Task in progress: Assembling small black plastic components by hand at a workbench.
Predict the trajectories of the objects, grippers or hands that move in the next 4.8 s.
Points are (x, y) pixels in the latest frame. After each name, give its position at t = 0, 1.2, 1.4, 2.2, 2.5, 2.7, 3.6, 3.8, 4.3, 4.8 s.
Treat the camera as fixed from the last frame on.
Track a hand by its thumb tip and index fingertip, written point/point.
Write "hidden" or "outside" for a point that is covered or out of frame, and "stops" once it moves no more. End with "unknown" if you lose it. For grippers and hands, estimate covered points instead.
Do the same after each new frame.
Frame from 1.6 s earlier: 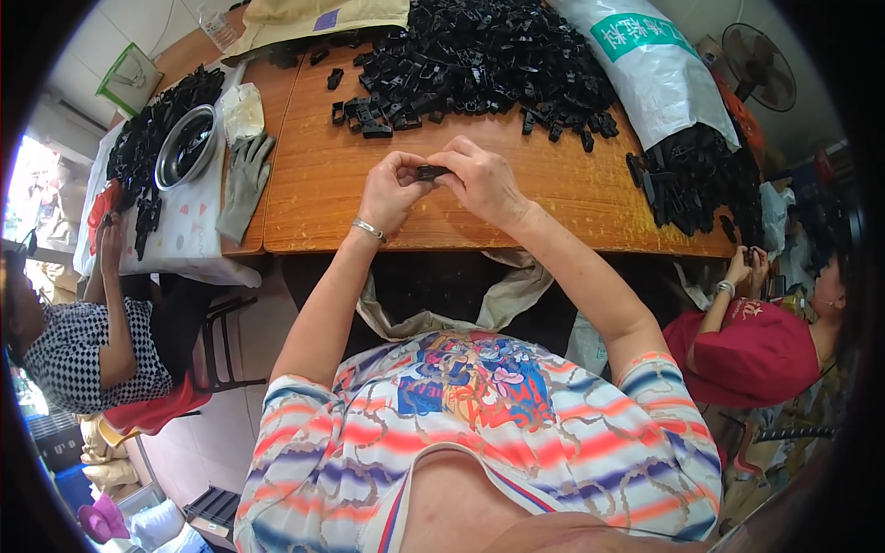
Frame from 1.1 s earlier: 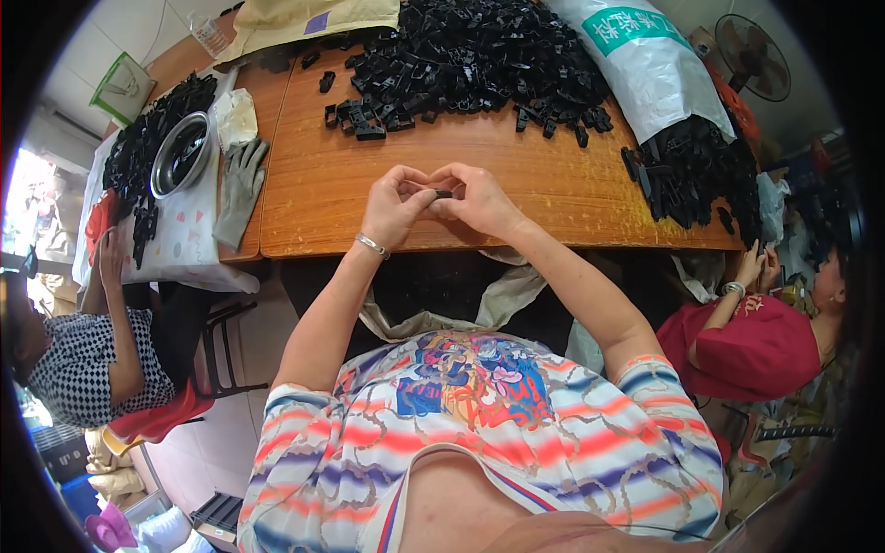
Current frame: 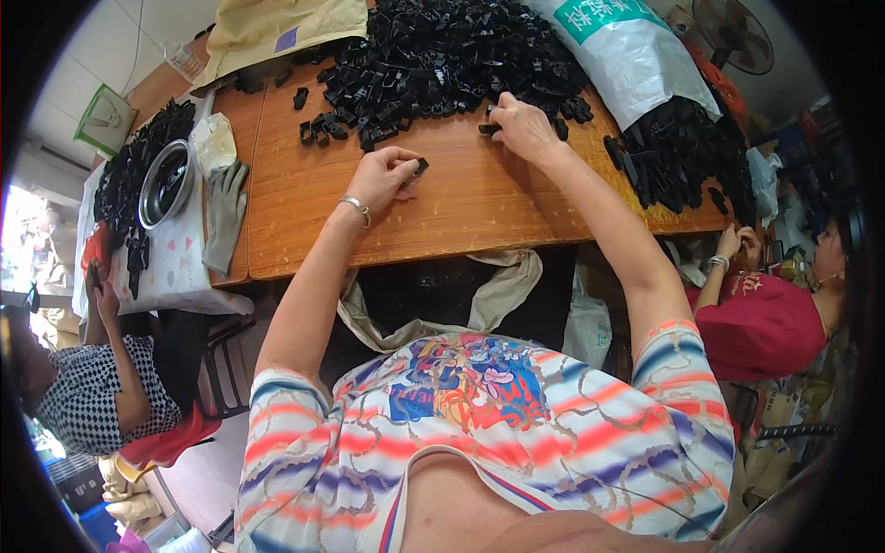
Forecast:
black plastic clip frame: (416, 167) (412, 185) (412, 186) (436, 215) hidden hidden hidden hidden hidden hidden
black plastic clip insert: (489, 130) (430, 182) (431, 183) (444, 214) hidden hidden hidden hidden hidden hidden
black plastic clip frame: hidden hidden hidden hidden (367, 142) (367, 137) (412, 179) (412, 183) (416, 178) (421, 191)
black plastic clip insert: hidden hidden hidden hidden hidden hidden (424, 173) (424, 179) (431, 171) (432, 191)
left hand: (413, 162)/(416, 164) (427, 197)/(428, 174) (427, 199)/(430, 179) (427, 212)/(427, 195) (378, 146)/(358, 130) (377, 141)/(361, 128) (405, 153)/(423, 154) (407, 158)/(426, 162) (430, 184)/(433, 164) (427, 189)/(427, 166)
right hand: (496, 132)/(492, 117) (438, 188)/(429, 173) (440, 186)/(432, 173) (436, 228)/(439, 212) (430, 265)/(435, 247) (462, 162)/(466, 160) (436, 174)/(421, 162) (440, 179)/(422, 165) (435, 180)/(422, 163) (433, 200)/(420, 182)

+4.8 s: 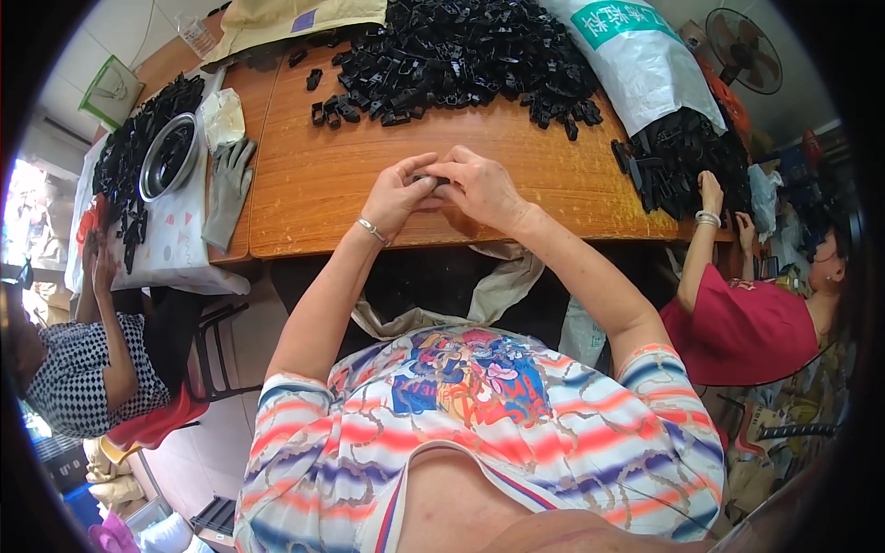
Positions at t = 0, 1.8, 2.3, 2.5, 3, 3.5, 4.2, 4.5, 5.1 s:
black plastic clip frame: hidden (406, 144) (399, 138) (399, 140) (416, 157) (429, 164) (431, 215) (429, 217) (441, 238)
black plastic clip insert: hidden hidden (478, 176) (468, 179) (490, 148) (451, 165) (447, 221) (446, 222) (448, 240)
left hand: (435, 178)/(436, 155) (403, 150)/(397, 146) (402, 149)/(395, 142) (403, 148)/(393, 136) (408, 160)/(408, 144) (424, 172)/(423, 154) (432, 212)/(431, 197) (433, 213)/(430, 197) (432, 227)/(436, 214)
right hand: (440, 188)/(429, 170) (486, 128)/(493, 110) (481, 180)/(484, 170) (469, 188)/(474, 175) (455, 141)/(454, 136) (446, 173)/(452, 161) (446, 230)/(445, 210) (445, 228)/(444, 212) (441, 246)/(443, 225)

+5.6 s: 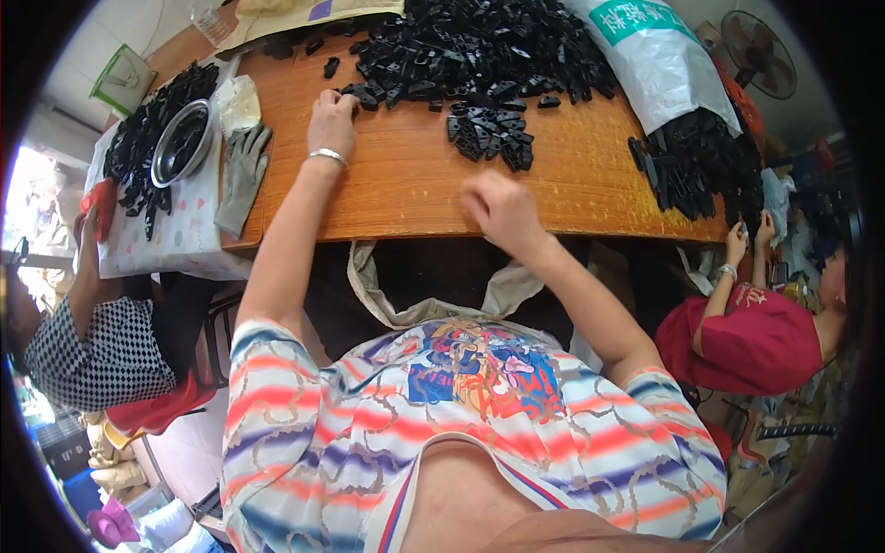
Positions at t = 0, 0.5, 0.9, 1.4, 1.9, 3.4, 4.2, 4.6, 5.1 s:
black plastic clip frame: (346, 102) (375, 105) (411, 170) (414, 176) (422, 179) hidden hidden hidden hidden
black plastic clip insert: hidden (467, 159) (466, 174) (430, 174) (429, 178) hidden hidden hidden hidden
black plastic clip insert: hidden hidden hidden hidden hidden (455, 160) (424, 157) (424, 157) (439, 159)
left hand: (346, 111)/(355, 96) (381, 136)/(378, 131) (413, 177)/(406, 156) (418, 187)/(412, 171) (416, 173)/(410, 169) (417, 168)/(416, 139) (415, 168)/(411, 151) (417, 168)/(412, 151) (424, 155)/(415, 154)
right hand: (466, 198)/(467, 188) (462, 170)/(481, 158) (476, 172)/(469, 157) (437, 179)/(432, 165) (437, 176)/(435, 175) (465, 170)/(458, 153) (427, 161)/(422, 149) (431, 164)/(425, 150) (438, 166)/(435, 151)

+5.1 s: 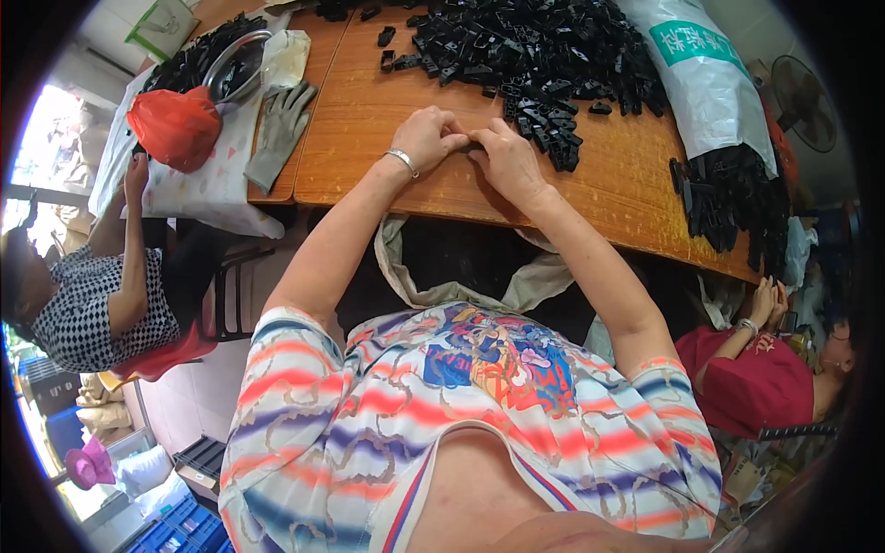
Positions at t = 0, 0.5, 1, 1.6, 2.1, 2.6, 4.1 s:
black plastic clip frame: hidden (400, 66) (417, 95) (458, 139) (464, 153) (455, 153) hidden
black plastic clip insert: hidden hidden (534, 132) (510, 133) (510, 143) (469, 153) hidden
black plastic clip frame: hidden hidden (392, 68) (392, 68) (392, 68) (392, 68) (436, 120)
left hand: (461, 139)/(451, 137) (402, 76)/(397, 54) (407, 87)/(407, 82) (451, 141)/(441, 127) (445, 151)/(464, 135) (451, 160)/(448, 146) (427, 129)/(420, 111)
right hand: (474, 152)/(473, 136) (468, 264)/(463, 247) (531, 135)/(541, 132) (521, 147)/(529, 147) (513, 154)/(521, 142) (469, 162)/(472, 148) (507, 132)/(507, 119)

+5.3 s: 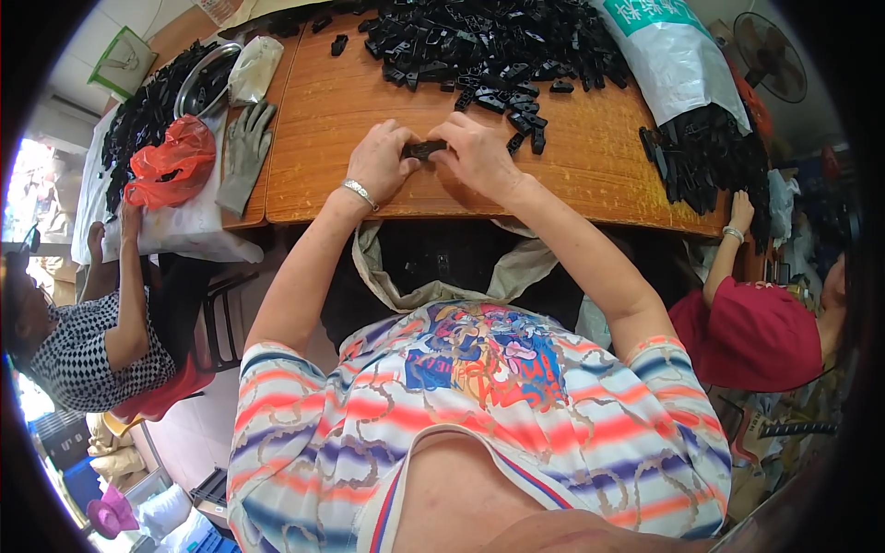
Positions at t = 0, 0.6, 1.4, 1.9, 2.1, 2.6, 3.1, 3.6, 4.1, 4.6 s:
black plastic clip frame: hidden hidden (405, 78) (420, 123) (431, 142) (425, 141) (434, 144) hidden hidden hidden
black plastic clip insert: (516, 141) (516, 141) (516, 141) (508, 148) (482, 143) (440, 140) (442, 143) hidden hidden hidden
black plastic clip frame: hidden hidden hidden hidden hidden hidden hidden (403, 76) (432, 136) (430, 134)
black plastic clip insert: hidden hidden hidden hidden hidden hidden hidden hidden (465, 103) (448, 132)
left hand: (414, 161)/(412, 145) (419, 153)/(415, 146) (406, 82)/(398, 68) (411, 120)/(409, 115) (419, 133)/(421, 127) (422, 150)/(421, 136) (425, 136)/(416, 133) (412, 82)/(403, 69) (421, 132)/(410, 134) (423, 148)/(428, 128)
right hand: (435, 153)/(434, 136) (430, 161)/(434, 148) (461, 263)/(459, 245) (518, 151)/(514, 135) (485, 152)/(490, 139) (436, 146)/(440, 131) (434, 152)/(440, 138) (452, 259)/(453, 247) (475, 100)/(466, 89) (444, 138)/(453, 123)

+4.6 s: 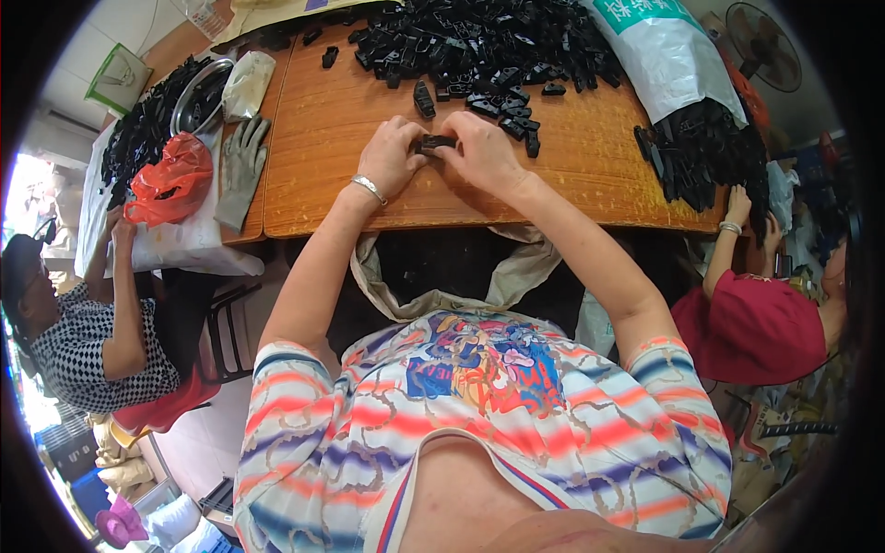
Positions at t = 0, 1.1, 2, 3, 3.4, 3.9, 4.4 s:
black plastic clip frame: (425, 144) (434, 202) hidden hidden hidden hidden hidden
black plastic clip insert: (442, 141) (448, 201) hidden hidden hidden hidden hidden
black plastic clip frame: hidden hidden (419, 92) (447, 165) (439, 167) (439, 168) (445, 198)
black plastic clip insert: hidden hidden (507, 123) (489, 156) (468, 161) (454, 167) (458, 201)
left hand: (419, 157)/(422, 137) (427, 124)/(408, 106) (424, 84)/(427, 77) (454, 150)/(455, 140) (435, 179)/(429, 155) (440, 177)/(435, 161) (447, 168)/(434, 169)
right hand: (438, 147)/(447, 132) (445, 211)/(450, 192) (513, 123)/(513, 118) (489, 164)/(494, 148) (477, 165)/(477, 151) (455, 172)/(453, 160) (458, 211)/(462, 193)

